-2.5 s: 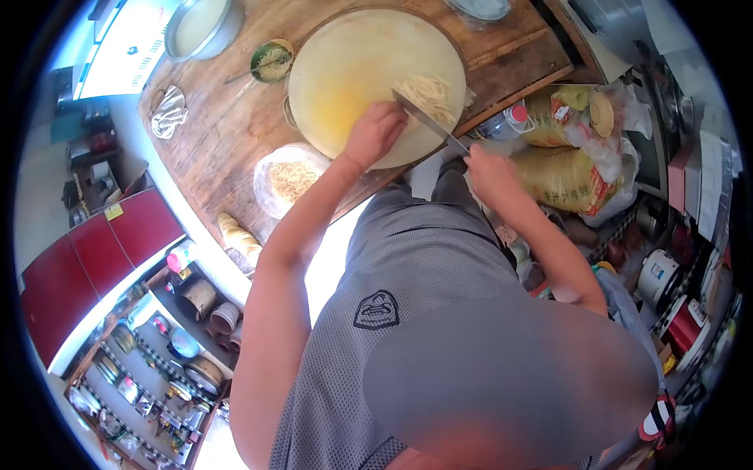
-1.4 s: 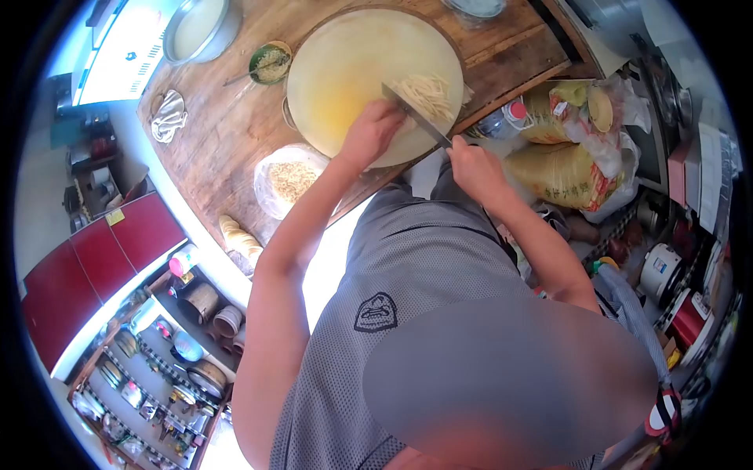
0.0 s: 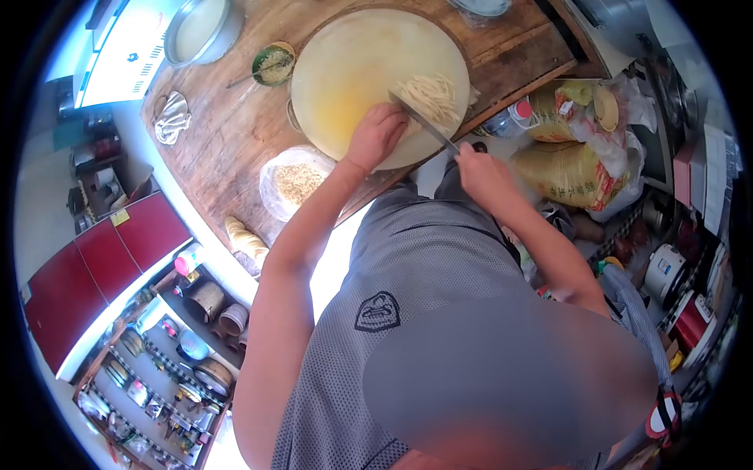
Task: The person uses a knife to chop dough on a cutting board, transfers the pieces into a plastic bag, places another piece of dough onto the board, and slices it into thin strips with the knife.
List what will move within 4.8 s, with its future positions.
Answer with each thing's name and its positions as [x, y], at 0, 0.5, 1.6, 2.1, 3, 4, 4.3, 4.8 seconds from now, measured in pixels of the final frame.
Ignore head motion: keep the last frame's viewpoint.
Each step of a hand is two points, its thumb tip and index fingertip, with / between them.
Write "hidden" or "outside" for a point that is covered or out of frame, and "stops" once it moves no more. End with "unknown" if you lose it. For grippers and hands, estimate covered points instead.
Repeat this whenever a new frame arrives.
right hand: [462, 159]/[468, 159] [459, 157]/[462, 155] [466, 168]/[468, 165] [450, 157]/[459, 157] [470, 172]/[470, 167] [445, 162]/[453, 160] [473, 167]/[479, 166] [470, 165]/[473, 162]

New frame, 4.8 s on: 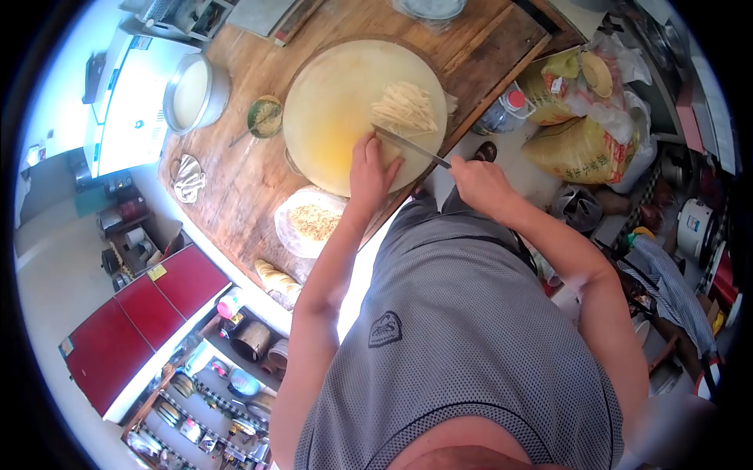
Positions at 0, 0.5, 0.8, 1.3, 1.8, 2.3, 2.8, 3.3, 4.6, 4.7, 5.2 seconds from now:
kitchen knife: [413, 146] [416, 143] [417, 145] [404, 138] [410, 140] [413, 145] [401, 139] [399, 139] [410, 148] [401, 145] [398, 144]
left hand: [399, 159]/[378, 137] [387, 151]/[380, 138] stops
right hand: [459, 173]/[462, 170] [457, 172]/[464, 170] [456, 174]/[463, 172] [444, 164]/[454, 163] [458, 167]/[462, 164] [453, 172]/[460, 170] [442, 164]/[451, 162] [437, 165]/[447, 163] [451, 176]/[457, 174] [445, 174]/[450, 173] [438, 173]/[446, 171]

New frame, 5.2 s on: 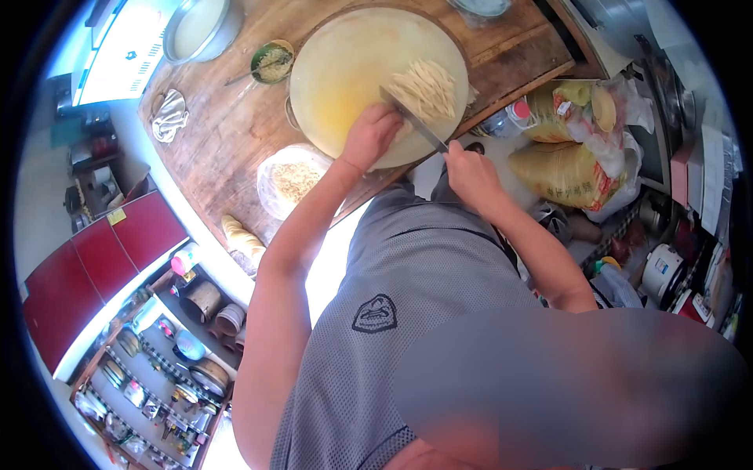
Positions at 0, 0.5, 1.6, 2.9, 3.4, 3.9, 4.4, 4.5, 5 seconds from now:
kitchen knife: [414, 120] [416, 121] [413, 123] [416, 127] [422, 133] [415, 134] [417, 135] [410, 130] [411, 129]
right hand: [448, 158]/[455, 158] [455, 159]/[460, 158] [451, 159]/[456, 158] [462, 166]/[464, 162] [457, 174]/[459, 169] [450, 170]/[452, 166] [461, 176]/[462, 171] [452, 173]/[454, 170] [455, 172]/[455, 169]

